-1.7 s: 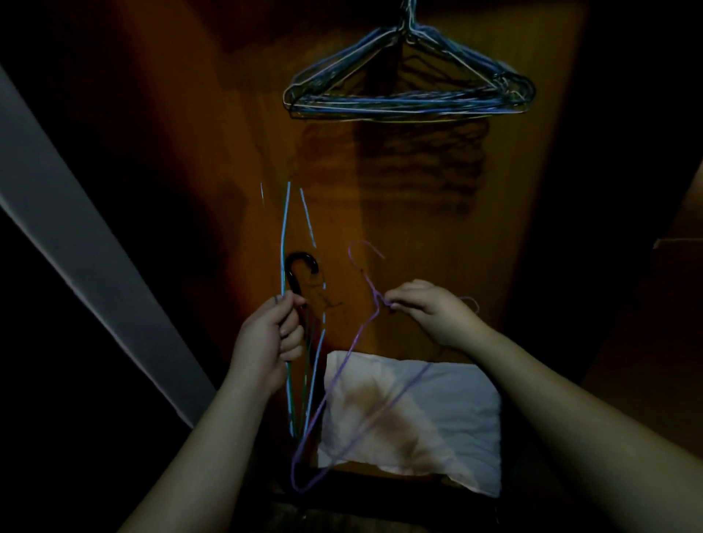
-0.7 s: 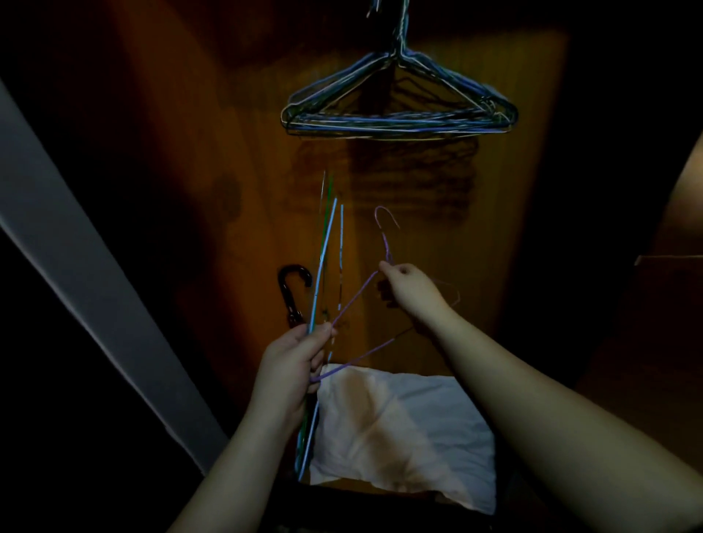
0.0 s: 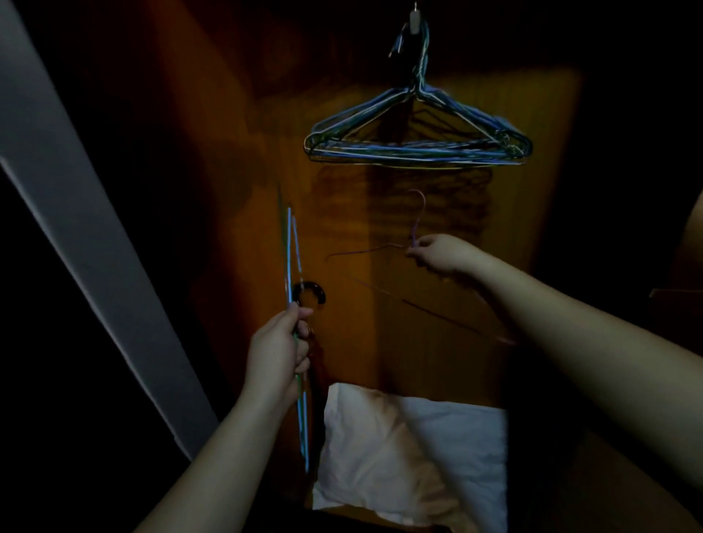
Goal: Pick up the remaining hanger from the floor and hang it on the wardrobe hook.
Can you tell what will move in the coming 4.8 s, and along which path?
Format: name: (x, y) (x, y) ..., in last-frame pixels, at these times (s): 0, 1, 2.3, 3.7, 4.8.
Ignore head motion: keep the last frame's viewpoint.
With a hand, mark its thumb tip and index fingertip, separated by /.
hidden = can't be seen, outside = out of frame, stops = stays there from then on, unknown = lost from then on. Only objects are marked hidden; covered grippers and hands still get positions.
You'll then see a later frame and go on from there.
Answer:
purple wire hanger: (415, 277) (426, 92) (422, 120) (423, 127) (423, 127)
light blue wire hanger: (298, 330) (312, 169) (324, 162) (307, 266) (397, 302)
dark green wire hanger: hidden hidden hidden (291, 257) (288, 282)
green wire hanger: (292, 313) (301, 159) (313, 152) (296, 266) (283, 276)
left hand: (294, 304)/(313, 311) (301, 133)/(322, 138) (313, 126)/(334, 134) (276, 265)/(307, 274) (284, 269)/(300, 272)
right hand: (411, 246)/(409, 253) (448, 29)/(441, 51) (422, 66)/(429, 74) (340, 263)/(338, 274) (382, 239)/(377, 248)

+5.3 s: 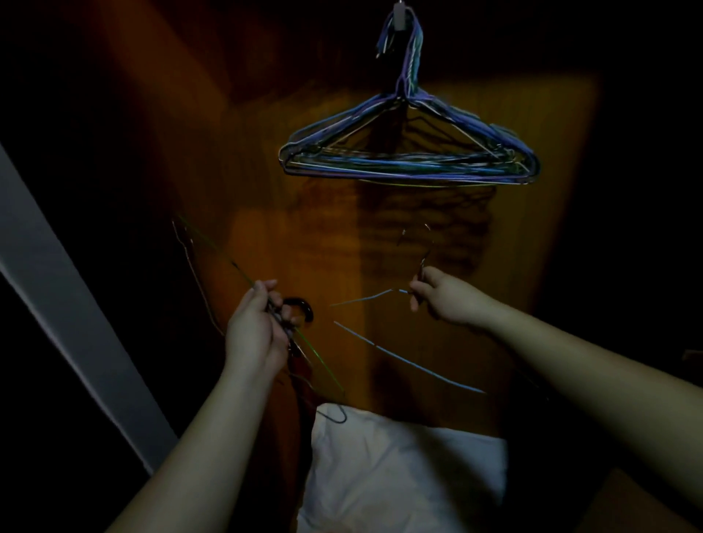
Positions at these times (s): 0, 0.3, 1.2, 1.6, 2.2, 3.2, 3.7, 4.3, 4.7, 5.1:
light blue wire hanger: (409, 327) (420, 276) (405, 115) (405, 161) stops
dark green wire hanger: (255, 324) (276, 279) (252, 170) (257, 190) (266, 191) (293, 300) (277, 366) (288, 380) (295, 397) (315, 385)
green wire hanger: (266, 308) (272, 265) (264, 163) (267, 184) (274, 187) (300, 306) (269, 364) (282, 381) (288, 398) (306, 388)
left hand: (260, 281)/(276, 281) (271, 249)/(290, 251) (264, 138)/(290, 143) (266, 154)/(291, 160) (270, 164)/(295, 170) (288, 328)/(298, 325) (281, 407)/(287, 408) (255, 384)/(261, 378) (269, 357)/(280, 369) (286, 350)/(296, 362)
right hand: (412, 282)/(410, 290) (425, 229)/(414, 239) (430, 27)/(425, 42) (406, 73)/(406, 88) (409, 71)/(417, 90) (360, 186)/(324, 243) (340, 343)/(340, 339) (345, 348)/(350, 355) (353, 361)/(347, 365) (320, 338)/(312, 328)

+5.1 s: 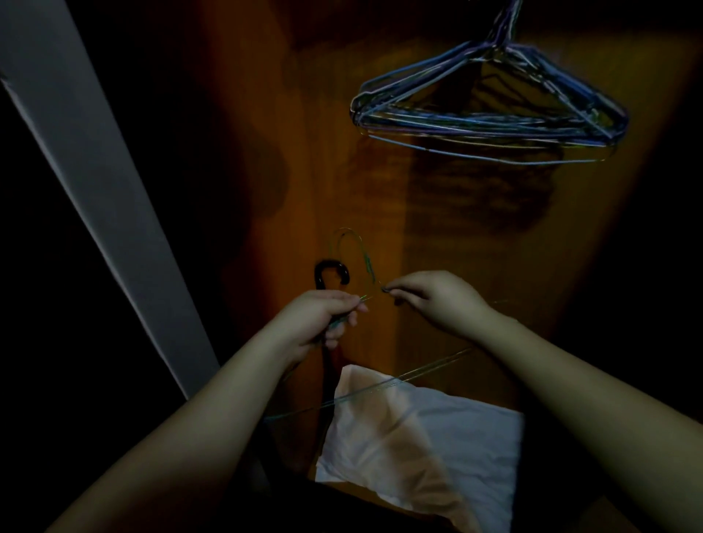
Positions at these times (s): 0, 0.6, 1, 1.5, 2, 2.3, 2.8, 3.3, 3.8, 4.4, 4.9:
dark green wire hanger: (384, 335) (459, 239) (507, 127) (506, 64) (500, 95) (499, 95) (495, 96) hidden hidden hidden hidden
green wire hanger: (376, 337) (327, 274) (350, 241) (359, 230) (362, 239) (362, 243) (369, 247) (391, 251) (464, 196) (512, 88) (507, 107)
left hand: (358, 300)/(367, 313) (323, 240)/(333, 250) (338, 197)/(346, 209) (343, 199)/(352, 211) (346, 210)/(356, 222) (346, 216)/(356, 228) (352, 218)/(360, 232) (377, 214)/(384, 229) (447, 144)/(452, 161) (472, 18)/(470, 29) (467, 50)/(461, 61)
right hand: (391, 291)/(380, 283) (466, 196)/(457, 200) (523, 69)/(515, 96) outside/(524, 2) (517, 23)/(510, 49) (520, 20)/(516, 44) (509, 26)/(525, 41) (509, 39)/(523, 38) (485, 158)/(477, 171) (567, 13)/(555, 20) (554, 40)/(544, 52)

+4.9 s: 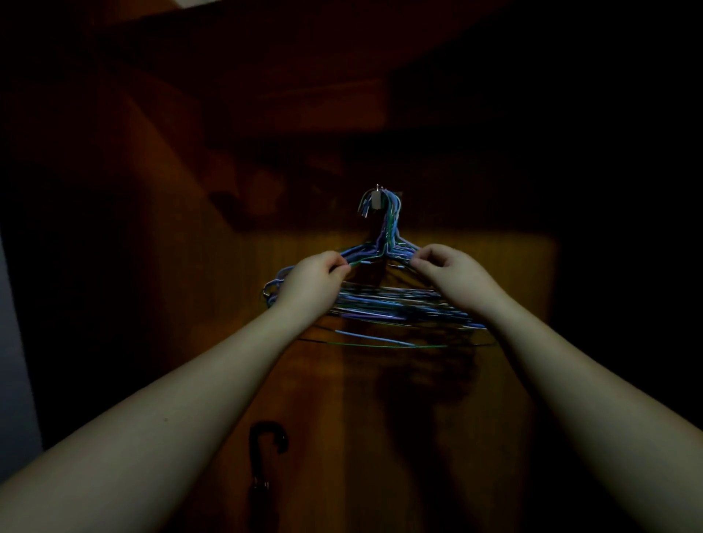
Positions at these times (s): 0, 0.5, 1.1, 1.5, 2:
left hand: (346, 260)/(346, 265) (351, 259)/(342, 266) (343, 278)/(322, 241) (318, 280)/(322, 257) (324, 283)/(322, 258)
right hand: (412, 256)/(410, 262) (410, 256)/(422, 262) (412, 291)/(431, 248) (419, 288)/(425, 255) (424, 287)/(427, 249)

